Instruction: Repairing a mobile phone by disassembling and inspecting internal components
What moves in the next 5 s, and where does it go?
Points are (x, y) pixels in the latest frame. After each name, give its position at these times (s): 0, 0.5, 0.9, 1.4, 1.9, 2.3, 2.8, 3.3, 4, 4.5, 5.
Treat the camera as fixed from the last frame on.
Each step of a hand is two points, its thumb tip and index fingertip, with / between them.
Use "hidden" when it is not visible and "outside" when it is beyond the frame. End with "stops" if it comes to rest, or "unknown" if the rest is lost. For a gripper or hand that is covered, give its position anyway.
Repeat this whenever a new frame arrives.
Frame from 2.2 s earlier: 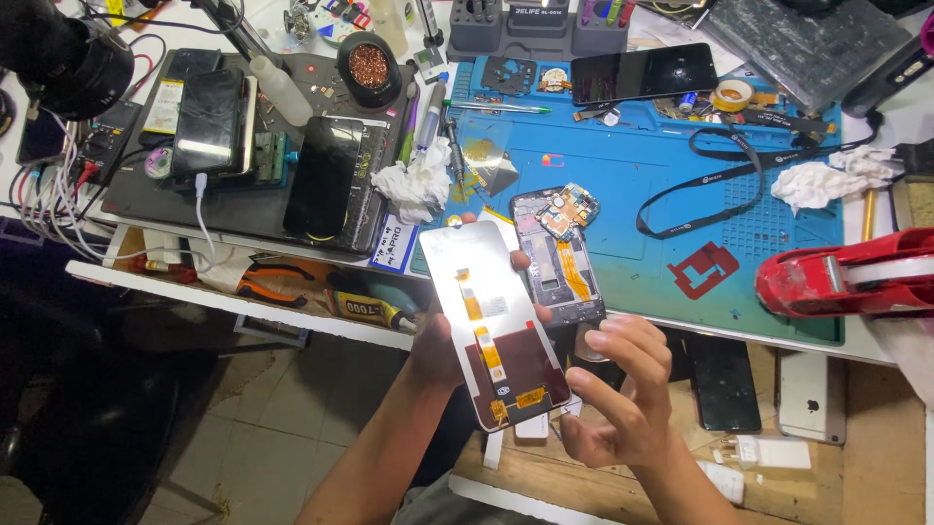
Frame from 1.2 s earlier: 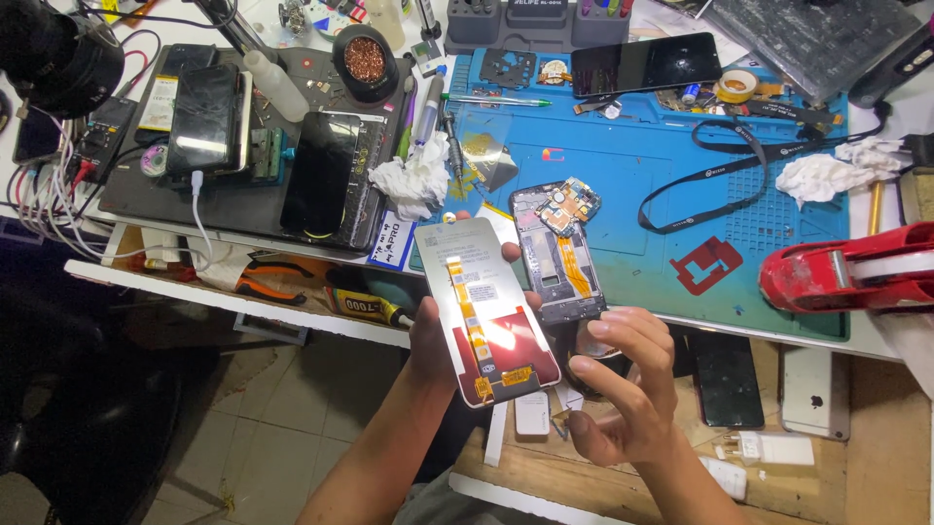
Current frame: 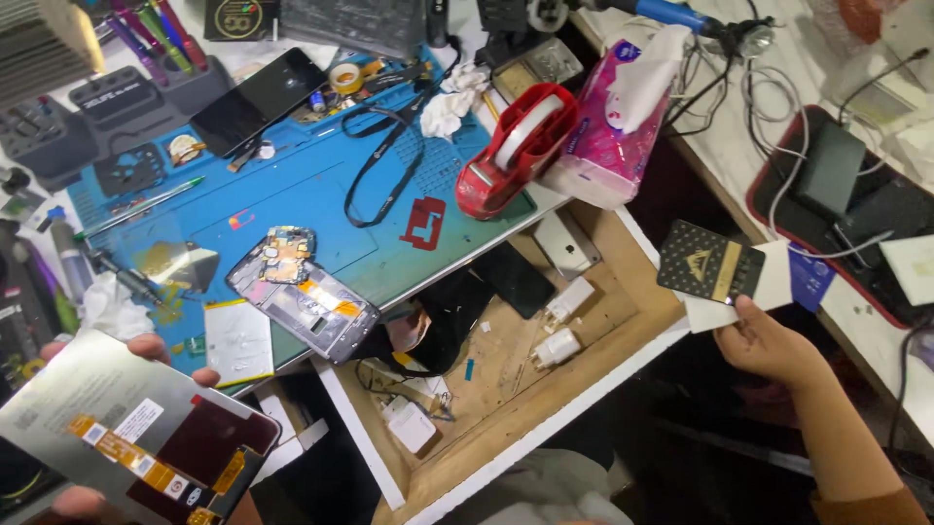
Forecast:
phone display panel with silver back and orange flex cable: (139, 435) (192, 391) (157, 444) (257, 452) (322, 428) (351, 330) (314, 188) (246, 111) (266, 96) (250, 92) (213, 131)
white paper sleeve: (744, 296) (744, 296) (744, 296) (744, 296) (744, 296) (744, 296) (744, 296) (744, 296) (744, 296) (734, 288) (722, 278)
left hand: (79, 503)/(71, 358) outside/(97, 262) (80, 490)/(124, 356) (200, 522)/(163, 368) (231, 506)/(237, 309) (239, 403)/(245, 277) (319, 268)/(221, 113) (253, 186)/(167, 38) (269, 157)/(226, 62) (251, 156)/(212, 66) (335, 260)/(322, 191)
right hand: (744, 302)/(718, 297) (717, 318)/(722, 322) (717, 331)/(764, 211) (451, 370)/(414, 386) (386, 381)/(356, 404) (384, 336)/(367, 345) (336, 243)/(337, 265) (397, 338)/(366, 299) (790, 332)/(797, 255) unknown

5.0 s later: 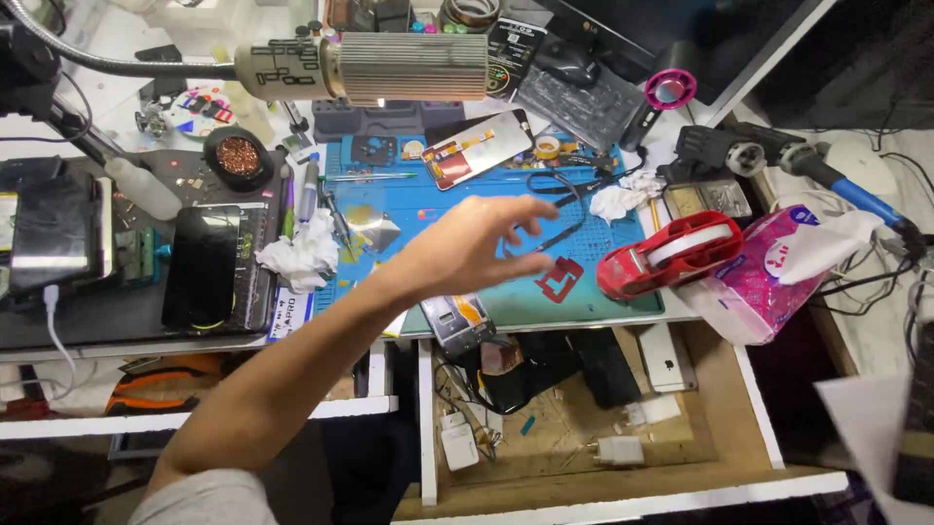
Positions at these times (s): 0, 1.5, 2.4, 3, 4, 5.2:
black and gold screen protector: hidden (211, 264) (289, 290) (384, 373) (393, 355) (391, 396)
white paper sleeve: (873, 437) (410, 403) (409, 416) (432, 457) (444, 443) (439, 468)
left hand: (546, 268)/(554, 217) (255, 305)/(191, 278) (311, 333)/(275, 300) (355, 398)/(334, 354) (365, 367)/(359, 356) (360, 424)/(356, 397)
right hand: (828, 473)/(814, 425) (394, 389)/(384, 379) (396, 386)/(388, 331) (407, 377)/(431, 402) (404, 347)/(417, 393) (420, 400)/(441, 415)

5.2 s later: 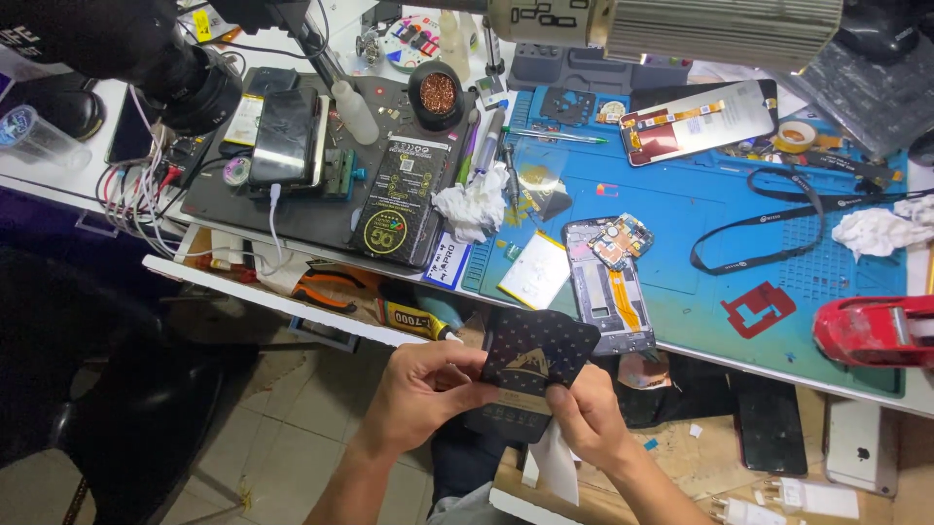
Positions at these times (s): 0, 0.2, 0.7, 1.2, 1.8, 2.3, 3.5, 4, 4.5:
black and gold screen protector: (528, 373) (526, 372) (529, 374) (539, 338) (589, 326) (579, 334) (584, 316) (525, 333) (402, 195)
white paper sleeve: (555, 459) (553, 462) (556, 461) (580, 439) (587, 428) (577, 430) (562, 422) (544, 437) (538, 402)
left hand: (496, 392)/(498, 364) (494, 394)/(497, 365) (496, 393)/(498, 366) (511, 340)/(506, 319) (522, 375)/(521, 351) (508, 371)/(513, 355) (553, 383)/(528, 317) (529, 404)/(508, 340) (415, 244)/(389, 205)
right hand: (559, 390)/(572, 410) (558, 390)/(567, 408) (558, 389)/(554, 402) (557, 327)/(553, 380) (611, 335)/(570, 343) (600, 351)/(571, 364) (599, 340)/(593, 382) (544, 371)/(544, 396) (555, 362)/(531, 323)

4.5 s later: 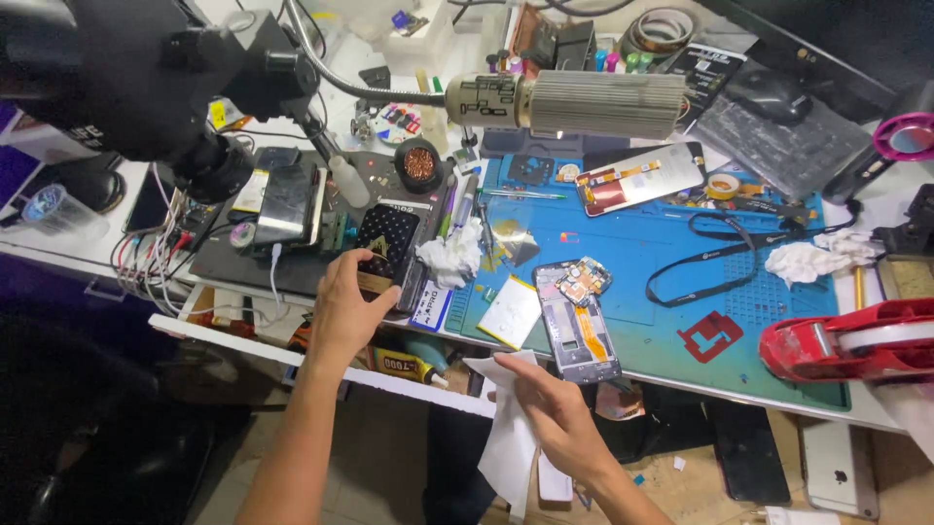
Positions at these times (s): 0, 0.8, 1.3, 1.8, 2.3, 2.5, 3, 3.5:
black and gold screen protector: (384, 248) (297, 256) (397, 284) (419, 315) (442, 329) (435, 382) (426, 294) (437, 305)
white paper sleeve: (508, 426) (502, 420) (519, 426) (533, 399) (547, 360) (490, 434) (519, 410) (523, 403)
left hand: (396, 289)/(373, 257) (296, 288)/(315, 236) (393, 306)/(360, 251) (421, 335)/(420, 298) (447, 359)/(443, 336) (422, 401)/(434, 365) (423, 304)/(419, 277) (438, 323)/(424, 285)
right hand: (522, 388)/(499, 353) (524, 377)/(492, 353) (522, 385)/(510, 367) (574, 355)/(549, 337) (627, 365)/(598, 346) (617, 383)/(548, 331) (513, 399)/(498, 385) (511, 401)/(511, 395)

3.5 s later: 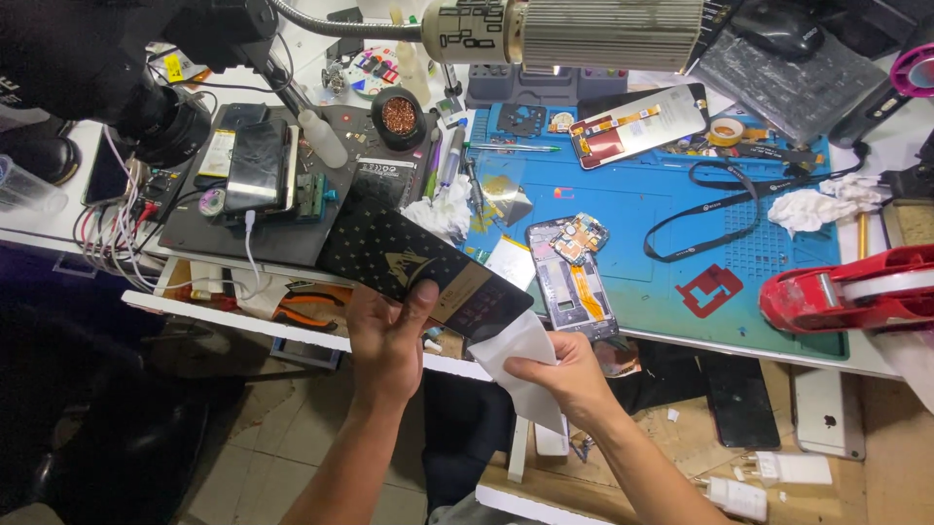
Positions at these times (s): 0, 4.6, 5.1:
left hand: (428, 290)/(411, 249) (617, 482)/(627, 470) (619, 470)/(635, 440)

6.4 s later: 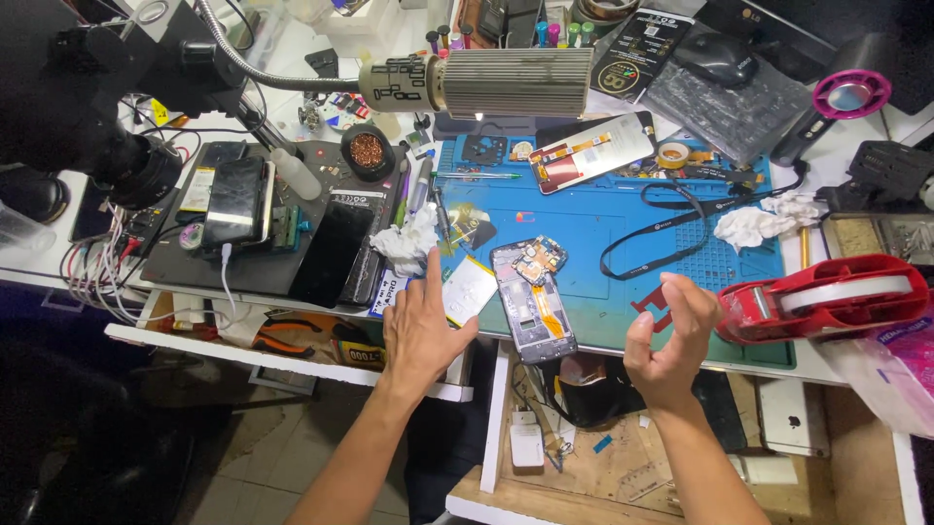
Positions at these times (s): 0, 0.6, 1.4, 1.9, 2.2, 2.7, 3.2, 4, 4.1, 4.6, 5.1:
white phone battery with yellow edges: (467, 290) (458, 302) (449, 301) (459, 319) (531, 353) (543, 334) (610, 310) (560, 354) (544, 356) (434, 299) (439, 288)
left hand: (472, 324)/(431, 251) (469, 335)/(424, 253) (456, 333)/(405, 263) (469, 359)/(427, 292) (530, 385)/(487, 332) (525, 353)/(533, 343) (598, 337)/(599, 326) (535, 354)/(537, 338) (516, 354)/(516, 339) (417, 295)/(410, 275) (466, 312)/(469, 295)
right hand: (649, 313)/(665, 286) (656, 310)/(672, 283) (661, 309)/(675, 281) (637, 328)/(626, 307) (564, 386)/(576, 393) (573, 339)/(564, 379) (606, 334)/(588, 275) (588, 347)/(537, 324) (606, 350)/(558, 298) (705, 304)/(662, 263) (692, 300)/(657, 266)

